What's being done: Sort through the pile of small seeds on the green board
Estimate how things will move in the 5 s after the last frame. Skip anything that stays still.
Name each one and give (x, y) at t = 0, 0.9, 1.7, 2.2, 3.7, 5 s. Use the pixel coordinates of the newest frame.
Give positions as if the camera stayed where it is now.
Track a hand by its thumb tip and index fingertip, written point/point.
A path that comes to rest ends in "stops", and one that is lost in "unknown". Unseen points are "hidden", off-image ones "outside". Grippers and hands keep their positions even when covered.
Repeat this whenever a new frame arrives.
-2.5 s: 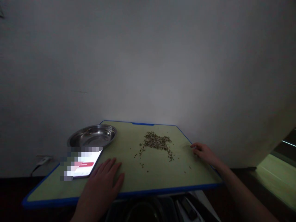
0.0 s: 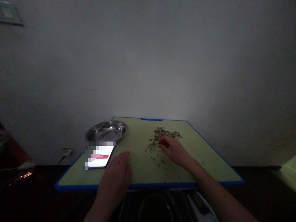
clear plastic protractor: (158, 147) (158, 161) (158, 152) (159, 154) (157, 148) (163, 164)
left hand: (128, 165)/(129, 154) (121, 168)/(125, 152) (122, 168)/(127, 156) (123, 168)/(128, 157) (126, 168)/(130, 158) (127, 167)/(130, 160)
right hand: (161, 146)/(159, 146) (167, 161)/(161, 164) (164, 151)/(161, 152) (165, 149)/(162, 150) (160, 147)/(156, 146) (168, 159)/(162, 156)

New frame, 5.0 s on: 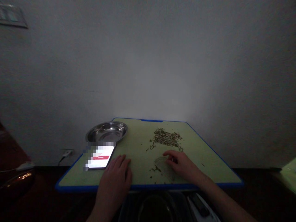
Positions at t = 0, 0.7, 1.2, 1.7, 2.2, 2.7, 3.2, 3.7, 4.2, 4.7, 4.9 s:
clear plastic protractor: (163, 165) (153, 172) (166, 161) (159, 174) (160, 176) (167, 158) (151, 158) (152, 143) (169, 126) (163, 137) (163, 146)
left hand: (128, 168)/(130, 161) (128, 169)/(130, 161) (127, 169)/(130, 162) (128, 169)/(130, 161) (128, 169)/(130, 161) (130, 165)/(132, 161) (131, 160)/(133, 153) (130, 161)/(131, 152) (130, 161)/(132, 153) stops
right hand: (168, 160)/(163, 157) (162, 177)/(158, 180) (167, 154)/(165, 156) (158, 167)/(155, 167) (159, 167)/(156, 168) (170, 155)/(171, 157) (153, 152)/(150, 148) (155, 139)/(152, 137) (173, 125)/(172, 125) (166, 142)/(163, 143) (169, 150)/(164, 150)

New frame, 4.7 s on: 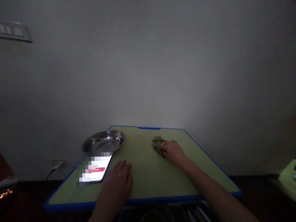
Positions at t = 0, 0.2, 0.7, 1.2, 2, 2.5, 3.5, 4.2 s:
clear plastic protractor: (161, 146) (162, 155) (165, 154) (166, 161) (138, 160) (152, 177) (167, 166) (164, 163)
pile of small seeds: (160, 145) (161, 149) (161, 152) (162, 153) (165, 150) (165, 150) (163, 149) (162, 149)
right hand: (165, 151)/(161, 152) (167, 160)/(163, 160) (173, 157)/(169, 158) (172, 158)/(166, 157) (144, 158)/(141, 160) (160, 178)/(154, 180) (168, 160)/(166, 164) (165, 159)/(162, 161)

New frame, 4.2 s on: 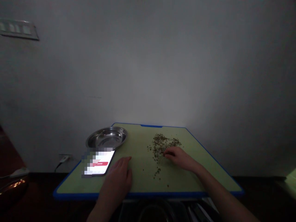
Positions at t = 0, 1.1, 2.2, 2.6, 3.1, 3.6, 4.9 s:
clear plastic protractor: (165, 160) (173, 150) (160, 156) (159, 174) (160, 183) (158, 173) (179, 158)
right hand: (166, 155)/(162, 157) (173, 147)/(171, 150) (164, 156)/(159, 155) (159, 168)/(155, 167) (159, 177)/(154, 176) (160, 170)/(155, 170) (182, 157)/(182, 161)

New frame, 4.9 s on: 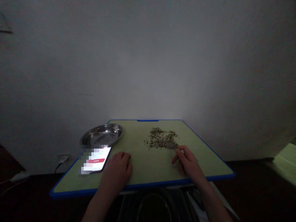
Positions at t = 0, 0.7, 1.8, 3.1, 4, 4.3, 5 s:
clear plastic protractor: (174, 149) (177, 146) (182, 128) (169, 127) (172, 136) (164, 142) (172, 148)
right hand: (177, 149)/(177, 152) (179, 148)/(180, 152) (186, 128)/(185, 130) (171, 124)/(169, 123) (176, 133)/(172, 131) (172, 144)/(166, 141) (182, 153)/(172, 148)

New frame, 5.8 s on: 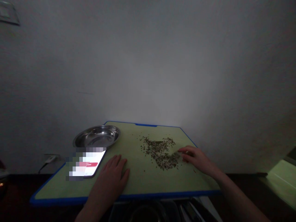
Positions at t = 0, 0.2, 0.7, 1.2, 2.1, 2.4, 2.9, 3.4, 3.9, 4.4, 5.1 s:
clear plastic protractor: (176, 152) (175, 160) (161, 145) (160, 143) (172, 142) (175, 142) (166, 144) (174, 141) (176, 141) (175, 143) (178, 141)
right hand: (182, 155)/(177, 153) (173, 156)/(169, 154) (166, 143)/(165, 145) (162, 140)/(162, 143) (175, 139)/(174, 141) (178, 139)/(177, 140) (169, 140)/(168, 142) (178, 139)/(178, 140) (179, 138)/(178, 140) (179, 139)/(178, 141) (182, 139)/(182, 140)

